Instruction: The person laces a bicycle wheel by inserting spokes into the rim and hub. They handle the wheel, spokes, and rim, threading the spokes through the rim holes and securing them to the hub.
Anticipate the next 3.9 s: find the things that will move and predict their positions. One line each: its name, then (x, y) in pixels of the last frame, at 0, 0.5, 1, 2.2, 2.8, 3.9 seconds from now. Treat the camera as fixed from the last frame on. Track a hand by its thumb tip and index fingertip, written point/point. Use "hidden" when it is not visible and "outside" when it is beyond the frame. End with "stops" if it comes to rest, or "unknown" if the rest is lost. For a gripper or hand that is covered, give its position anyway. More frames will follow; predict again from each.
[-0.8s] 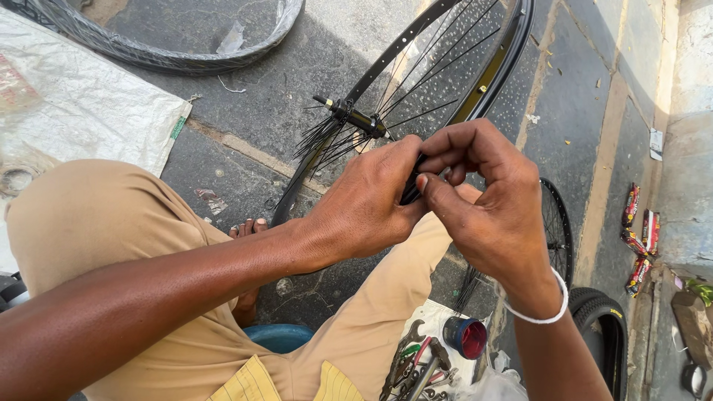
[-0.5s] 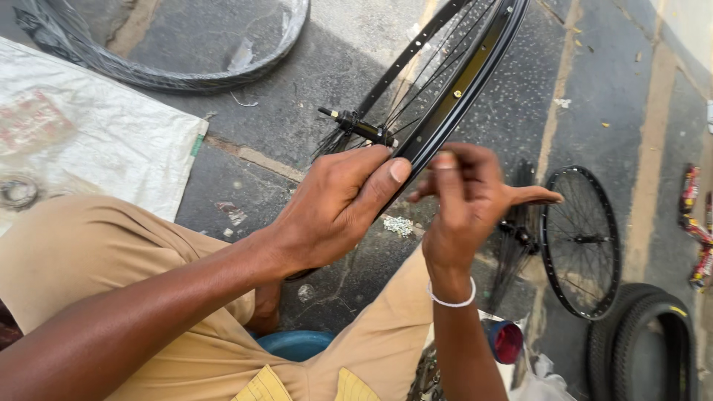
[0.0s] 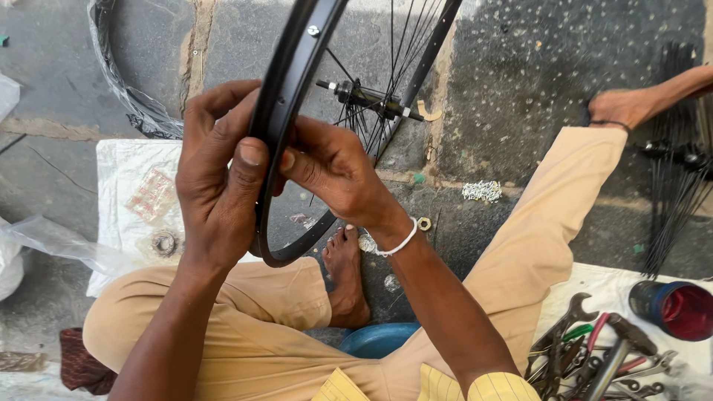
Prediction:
black bicycle wheel with hub and loose spokes: (351, 100) (358, 100) (357, 98) (368, 88) (360, 100) (369, 104)
left hand: (260, 148)/(274, 98) (253, 147)/(266, 97) (251, 148)/(265, 102) (309, 140)/(309, 90) (310, 92)/(301, 53) (322, 116)/(313, 72)
right hand: (292, 148)/(268, 136) (279, 152)/(261, 136) (278, 147)/(249, 131) (285, 122)/(276, 113) (315, 168)/(326, 155) (276, 157)/(275, 146)

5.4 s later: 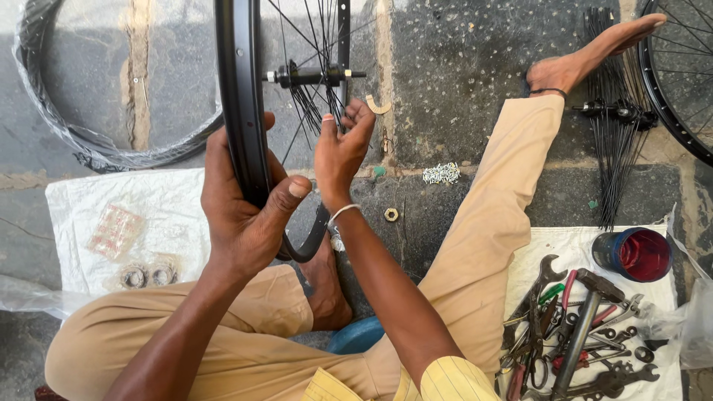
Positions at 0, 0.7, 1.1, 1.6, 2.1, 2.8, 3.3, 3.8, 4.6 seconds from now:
black bicycle wheel with hub and loose spokes: (292, 80) (291, 76) (295, 75) (289, 78) (303, 93) (279, 89) (300, 88) (302, 90) (284, 96)
left hand: (307, 182)/(260, 123) (312, 172)/(261, 113) (313, 177)/(262, 119) (313, 176)/(264, 119) (327, 179)/(301, 115) (301, 162)/(253, 116) (355, 166)/(330, 108) (381, 146)/(354, 107) (379, 147)/(345, 99)
right hand: (320, 113)/(339, 99) (343, 111)/(347, 111) (328, 99)/(342, 102) (336, 98)/(342, 104) (317, 140)/(303, 110) (457, 186)/(467, 183) (450, 169)/(453, 170) (382, 90)/(372, 69) (324, 102)/(290, 39)

